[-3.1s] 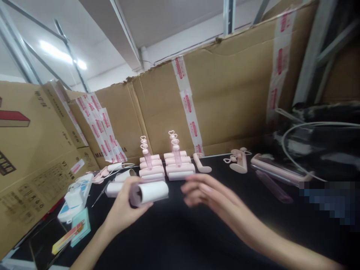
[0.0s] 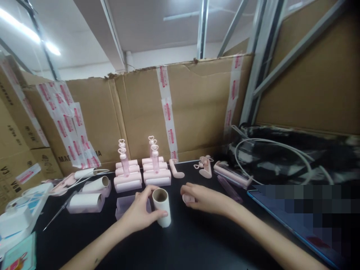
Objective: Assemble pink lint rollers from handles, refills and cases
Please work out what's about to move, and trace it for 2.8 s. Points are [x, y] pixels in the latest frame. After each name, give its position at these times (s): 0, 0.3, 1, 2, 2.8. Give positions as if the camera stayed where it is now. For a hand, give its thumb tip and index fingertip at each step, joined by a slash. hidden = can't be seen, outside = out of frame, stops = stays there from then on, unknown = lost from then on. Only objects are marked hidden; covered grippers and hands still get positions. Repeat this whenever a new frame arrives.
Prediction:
white lint refill roll: [162, 207] [163, 208] [167, 209] [174, 207] [169, 202]
pink roller handle: [176, 171] [176, 171] [176, 171] [182, 168] [181, 192]
round pink end cap: [188, 199] [161, 190] [169, 197] [168, 190] [165, 186]
left hand: [166, 213]/[162, 194] [168, 214]/[163, 191] [169, 214]/[172, 192] [187, 224]/[162, 189] [192, 214]/[158, 183]
right hand: [189, 200]/[185, 198] [170, 190]/[163, 183] [193, 170]/[187, 170] [180, 167]/[178, 165] [183, 193]/[175, 187]

